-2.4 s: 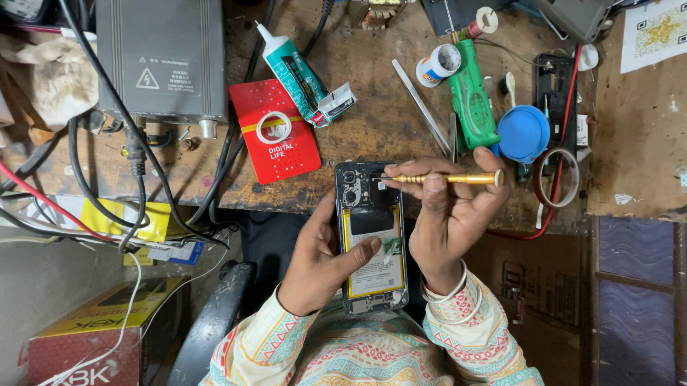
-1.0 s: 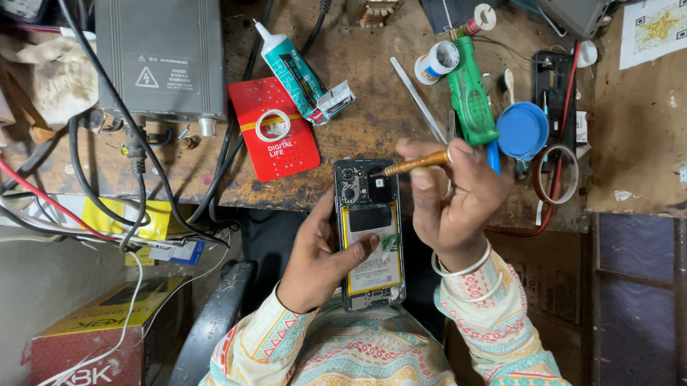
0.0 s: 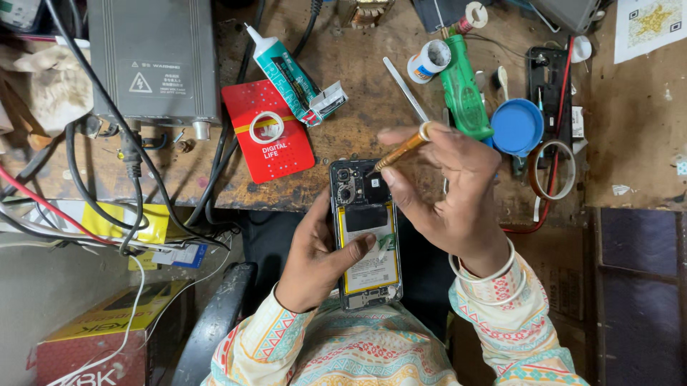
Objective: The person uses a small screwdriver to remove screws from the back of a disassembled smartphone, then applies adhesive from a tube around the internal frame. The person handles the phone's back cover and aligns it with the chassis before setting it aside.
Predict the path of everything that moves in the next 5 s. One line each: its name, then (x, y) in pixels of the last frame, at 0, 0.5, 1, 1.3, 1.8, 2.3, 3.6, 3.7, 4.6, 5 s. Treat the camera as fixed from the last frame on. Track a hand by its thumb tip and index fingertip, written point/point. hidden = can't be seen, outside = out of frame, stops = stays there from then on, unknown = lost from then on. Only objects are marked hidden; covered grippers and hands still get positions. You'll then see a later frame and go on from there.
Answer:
smartphone with exposed battery: (366, 234) (366, 231) (367, 233) (361, 225) (355, 228) (345, 223) (333, 227) (335, 226) (331, 230) (329, 229)
gold precision screwdriver: (400, 152) (415, 148) (494, 172) (446, 257) (432, 254) (424, 257) (396, 266) (399, 264) (381, 271) (379, 269)
left hand: (370, 243)/(358, 182) (373, 242)/(357, 182) (373, 241)/(350, 179) (371, 238)/(331, 182) (370, 246)/(324, 193) (358, 245)/(305, 200) (365, 240)/(298, 204) (368, 241)/(301, 202) (361, 240)/(297, 213) (360, 240)/(294, 213)
right hand: (393, 167)/(445, 128) (394, 170)/(445, 128) (469, 190)/(545, 131) (389, 264)/(478, 219) (394, 250)/(475, 210) (381, 249)/(438, 213) (377, 254)/(389, 242) (378, 251)/(396, 240) (372, 255)/(382, 248) (365, 256)/(375, 238)

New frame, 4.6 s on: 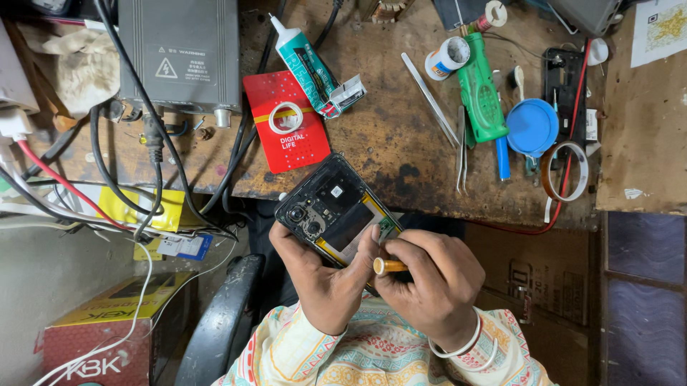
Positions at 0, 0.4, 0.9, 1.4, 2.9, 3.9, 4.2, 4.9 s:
smartphone with exposed battery: (343, 224) (342, 223) (343, 224) (353, 226) (366, 225) (370, 223) (366, 222) (366, 227)
gold precision screwdriver: (393, 266) (392, 264) (447, 223) (415, 225) (438, 232) (439, 201) (403, 139) (415, 139)
left hand: (373, 235)/(309, 207) (371, 235)/(307, 207) (366, 229)/(300, 196) (375, 234)/(319, 194) (389, 248)/(340, 181) (372, 241)/(340, 176) (369, 239)/(347, 184) (373, 247)/(355, 196)
right hand: (383, 251)/(394, 243) (376, 251)/(388, 233) (401, 238)/(417, 196) (378, 260)/(392, 204) (406, 243)/(408, 226) (441, 204)/(453, 174) (424, 162)/(422, 134) (411, 262)/(408, 237)

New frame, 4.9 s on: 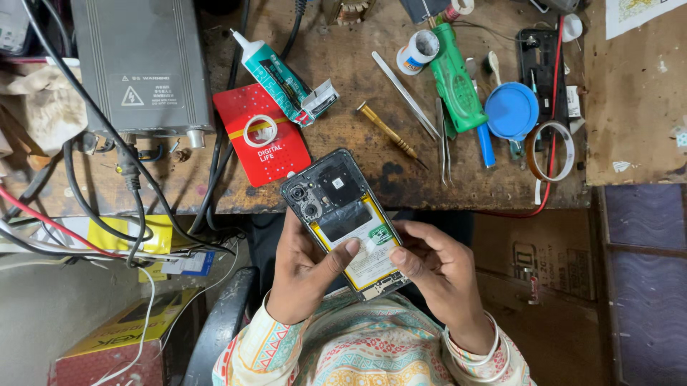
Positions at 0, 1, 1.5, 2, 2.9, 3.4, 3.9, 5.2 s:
smartphone with exposed battery: (349, 225) (396, 277) (364, 250) (371, 250) (353, 221) (359, 218) (372, 254) (370, 253)
left hand: (356, 245)/(334, 195) (393, 299)/(398, 242) (367, 271)/(357, 210) (369, 274)/(360, 201) (358, 232)/(337, 184) (364, 229)/(344, 185) (371, 268)/(373, 220) (370, 268)/(370, 217)
right hand: (398, 255)/(395, 230) (449, 208)/(442, 199) (473, 198)/(469, 181) (461, 215)/(460, 203) (554, 49)/outside (509, 26)/outside (434, 129)/(465, 71) (464, 110)/(473, 89)

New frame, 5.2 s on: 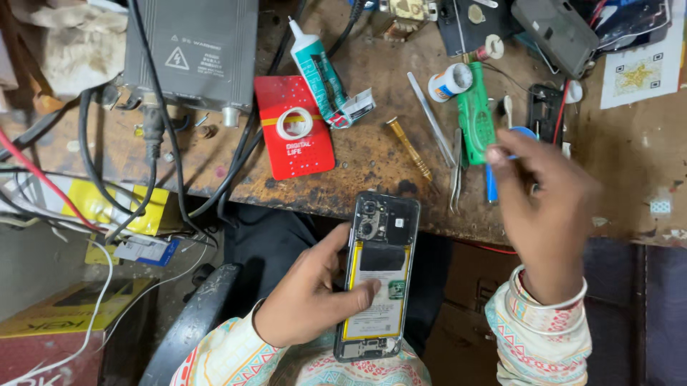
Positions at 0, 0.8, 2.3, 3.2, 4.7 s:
smartphone with exposed battery: (378, 277) (366, 257) (364, 260) (367, 261) (375, 268)
gold precision screwdriver: (412, 152) (439, 165) (400, 194) (401, 195) (510, 111)
left hand: (376, 292)/(383, 240) (367, 271)/(371, 224) (364, 273)/(368, 222) (366, 275)/(371, 219) (372, 279)/(377, 229)
right hand: (495, 157)/(507, 141) (408, 183)/(512, 136) (382, 209)/(438, 187) (381, 207)/(438, 188) (485, 112)/(544, 59)

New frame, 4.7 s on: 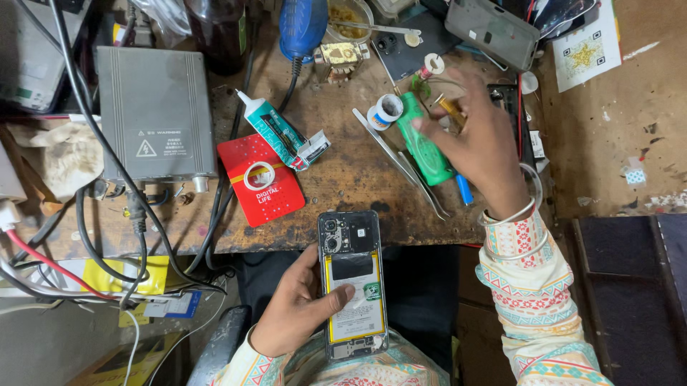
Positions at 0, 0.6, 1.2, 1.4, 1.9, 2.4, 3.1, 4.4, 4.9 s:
smartphone with exposed battery: (353, 285) (352, 286) (344, 278) (341, 277) (341, 277) (342, 279) (343, 279) (346, 276) (348, 275)
gold precision screwdriver: (453, 112) (391, 69) (406, 156) (369, 228) (375, 232) (392, 212) (376, 217) (499, 205) (453, 214)
left hand: (351, 296)/(350, 248) (349, 295)/(350, 250) (344, 289)/(345, 246) (344, 289)/(341, 242) (343, 288)/(336, 240) (346, 291)/(341, 248) stops
right hand: (422, 121)/(456, 66) (387, 79)/(390, 43) (395, 168)/(404, 145) (345, 232)/(353, 210) (345, 233)/(352, 214) (369, 221)/(407, 191) (348, 223)/(385, 204) (489, 212)/(559, 194) (446, 221)/(488, 201)

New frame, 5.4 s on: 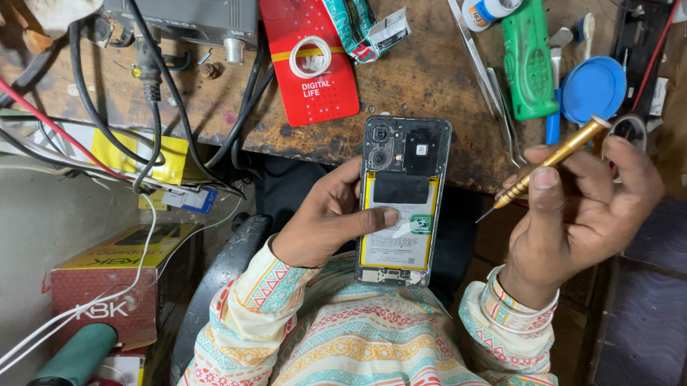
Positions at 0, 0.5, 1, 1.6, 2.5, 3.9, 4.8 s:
smartphone with exposed battery: (401, 202) (400, 204) (398, 207) (402, 211) (400, 196) (423, 238) (404, 249)
gold precision screwdriver: (545, 167) (471, 107) (448, 87) (457, 102) stops
left hand: (391, 221)/(403, 164) (397, 219)/(405, 172) (391, 223)/(400, 171) (396, 227)/(405, 175) (403, 219)/(381, 164) (391, 253)/(365, 192) (370, 264)/(337, 220)
right hand: (545, 170)/(606, 155) (475, 141)/(476, 112) (460, 121)/(450, 95) (495, 178)/(505, 160) (416, 268)/(434, 251) (494, 287)/(492, 262) (410, 271)/(514, 255)

